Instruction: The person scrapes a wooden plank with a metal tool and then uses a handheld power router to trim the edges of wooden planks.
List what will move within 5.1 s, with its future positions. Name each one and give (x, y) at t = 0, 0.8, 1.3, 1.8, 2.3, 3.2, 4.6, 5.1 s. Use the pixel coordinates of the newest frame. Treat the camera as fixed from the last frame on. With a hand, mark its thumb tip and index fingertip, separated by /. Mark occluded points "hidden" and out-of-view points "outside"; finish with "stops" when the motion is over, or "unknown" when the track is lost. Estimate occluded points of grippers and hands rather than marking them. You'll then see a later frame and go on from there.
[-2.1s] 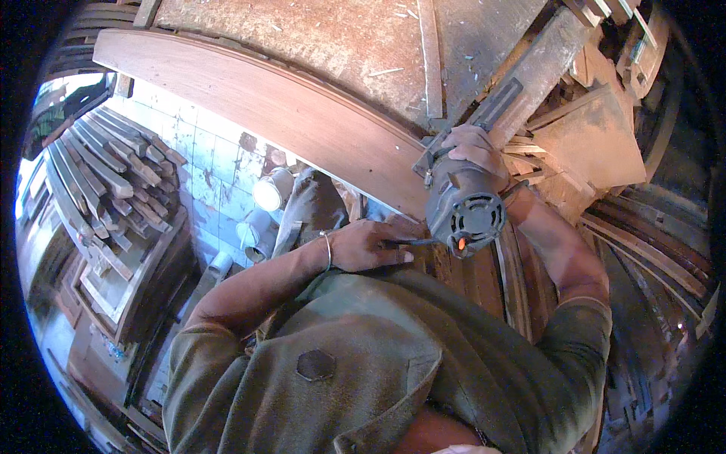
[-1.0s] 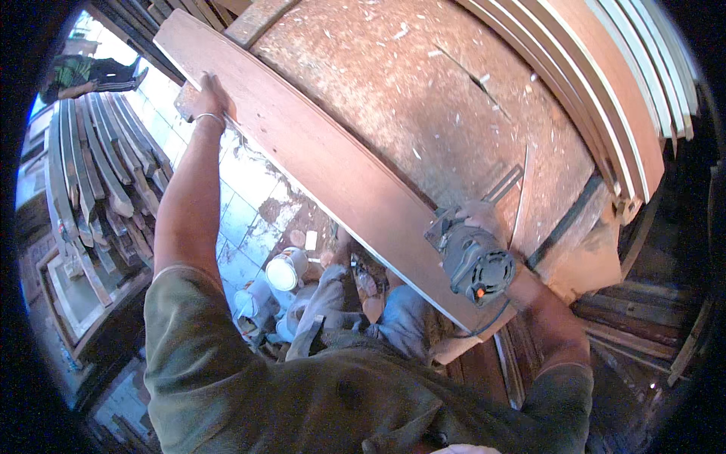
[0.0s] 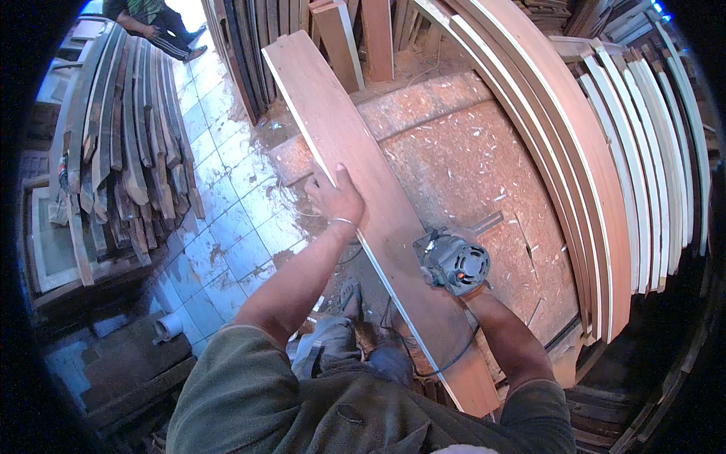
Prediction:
grey handheld power router: (455, 261) (405, 177) (376, 99) (344, 51) (322, 17) (500, 181) (512, 281) (514, 298)
long reddish wooden plank: (378, 216) (351, 177) (347, 155) (337, 131) (336, 128) (362, 165) (396, 231) (397, 240)
left hand: (340, 169)/(309, 164) (301, 107)/(277, 113) (313, 116)/(293, 115) (321, 125)/(292, 119) (329, 126)/(298, 122) (326, 117)/(304, 109) (395, 268)/(407, 219) (393, 271)/(403, 218)
right hand: (430, 268)/(430, 246) (383, 204)/(381, 189) (342, 129)/(349, 123) (320, 79)/(326, 66) (302, 41)/(312, 39) (443, 172)/(451, 180) (482, 266)/(505, 257) (492, 281)/(503, 272)

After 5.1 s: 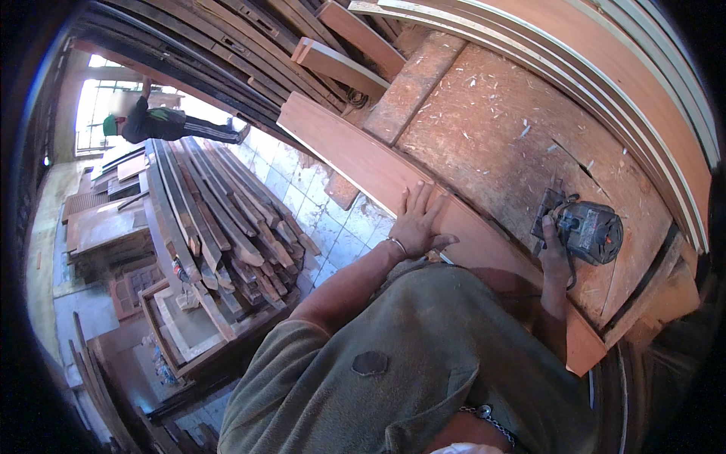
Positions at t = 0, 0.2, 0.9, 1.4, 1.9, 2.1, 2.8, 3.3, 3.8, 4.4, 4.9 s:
grey handheld power router: (581, 230) (585, 262) (445, 417) (405, 428) (418, 431) (421, 436) (383, 427) (346, 415) (308, 394) (285, 384) (302, 388)
long reddish wooden plank: (440, 216) (442, 226) (454, 232) (423, 259) (431, 271) (458, 266) (433, 273) (426, 262) (466, 240) (508, 200) (438, 216)
left hand: (455, 242)/(444, 193) (451, 238)/(443, 190) (457, 212)/(461, 195) (431, 244)/(438, 206) (433, 250)/(441, 211) (460, 244)/(469, 204) (445, 253)/(462, 240) (441, 261)/(472, 254) (480, 229)/(512, 201) (504, 167)/(524, 149) (421, 262)/(428, 261)
right hand: (549, 220)/(563, 205) (555, 245)/(567, 231) (450, 392)/(459, 392) (415, 408)/(428, 403) (423, 420)/(436, 409) (425, 422)/(437, 416) (388, 414)/(399, 410) (354, 401)/(366, 396) (319, 386)/(328, 393) (292, 380)/(296, 384) (310, 376)/(319, 375)

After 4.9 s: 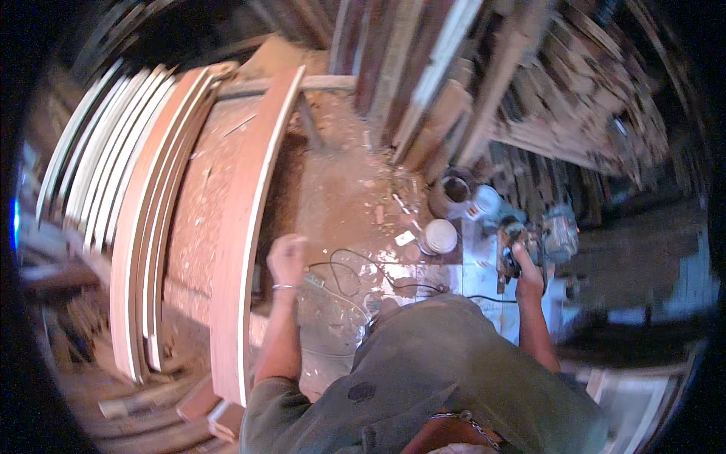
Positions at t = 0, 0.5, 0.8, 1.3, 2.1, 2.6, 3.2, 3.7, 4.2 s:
grey handheld power router: (542, 241) (479, 185) (438, 184) (414, 306) (509, 446) outside outside outside outside
left hand: (302, 242)/(301, 239) (365, 343)/(365, 341) (380, 384)/(379, 386) (500, 339)/(503, 339) (524, 411)/(511, 408) (537, 326)/(534, 319) (533, 311)/(530, 311) (530, 270)/(528, 268) (548, 330)/(542, 324)
right hand: (515, 248)/(512, 243) (459, 201)/(452, 197) (430, 202)/(423, 197) (414, 305)/(403, 304) (509, 433)/(491, 443) outside outside outside outside

